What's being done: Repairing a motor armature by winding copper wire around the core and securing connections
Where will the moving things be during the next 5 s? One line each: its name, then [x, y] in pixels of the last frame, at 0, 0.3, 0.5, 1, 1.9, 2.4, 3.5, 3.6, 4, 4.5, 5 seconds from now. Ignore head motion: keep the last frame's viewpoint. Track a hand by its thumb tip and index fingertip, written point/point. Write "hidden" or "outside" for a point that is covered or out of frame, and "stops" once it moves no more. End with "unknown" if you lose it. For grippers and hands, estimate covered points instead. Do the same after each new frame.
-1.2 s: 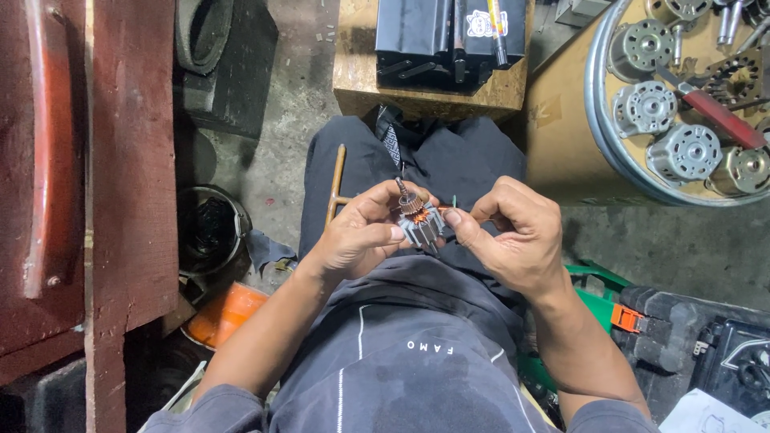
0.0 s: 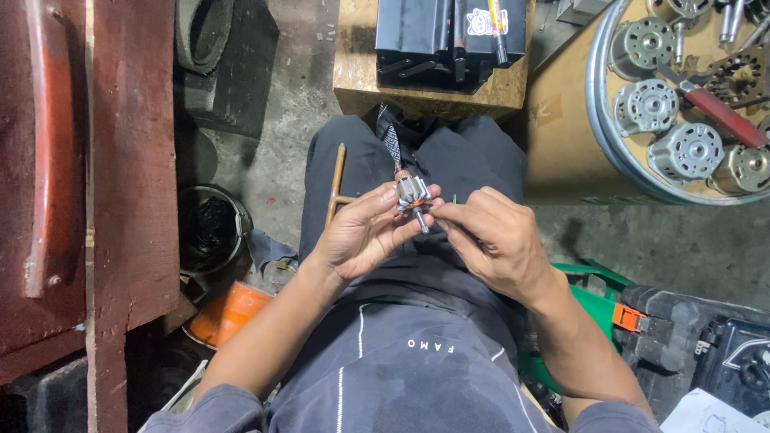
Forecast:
motor armature: [411, 197] [409, 203] [408, 210] [411, 215] [414, 216] [414, 213] [435, 249] [434, 252] [430, 255] [427, 255] [417, 256]
thin copper wire: [432, 207] [424, 209] [421, 210] [424, 201] [428, 201] [433, 209] [471, 249] [469, 250] [460, 246] [460, 244] [450, 245]
left hand: [393, 192]/[411, 182] [394, 190]/[404, 191] [402, 194]/[403, 202] [411, 199]/[405, 205] [410, 201]/[409, 199] [419, 229]/[408, 188] [432, 273]/[435, 212] [426, 279]/[433, 219] [416, 278]/[434, 223] [409, 273]/[427, 226] [400, 271]/[424, 218]
right hand: [444, 215]/[432, 211] [438, 212]/[429, 211] [430, 210]/[421, 209] [434, 204]/[428, 198] [433, 196]/[428, 194] [438, 208]/[435, 207] [485, 246]/[491, 246] [478, 249]/[494, 252] [466, 248]/[494, 264] [465, 244]/[489, 262] [455, 247]/[476, 265]

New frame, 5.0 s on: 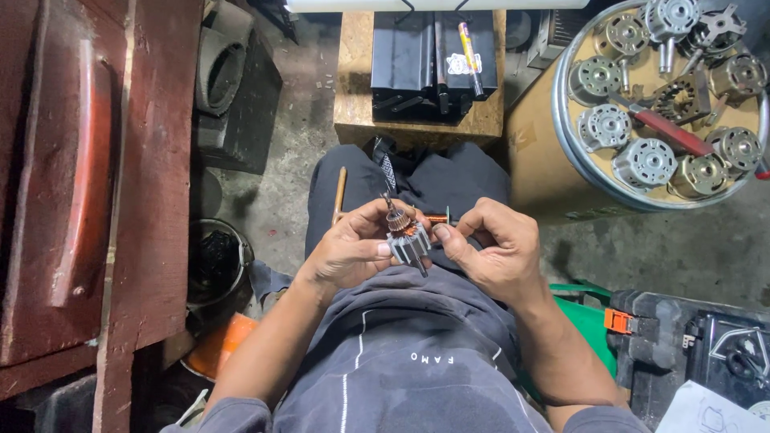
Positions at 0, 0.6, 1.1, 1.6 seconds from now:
motor armature: [407, 241] [406, 246] [400, 245] [389, 217]
left hand: [392, 252]/[411, 209] [389, 259]/[414, 222] [386, 254]/[408, 219] [377, 226]/[398, 186]
right hand: [437, 228]/[456, 246] [432, 232]/[452, 245] [428, 234]/[446, 248] [432, 235]/[425, 231]

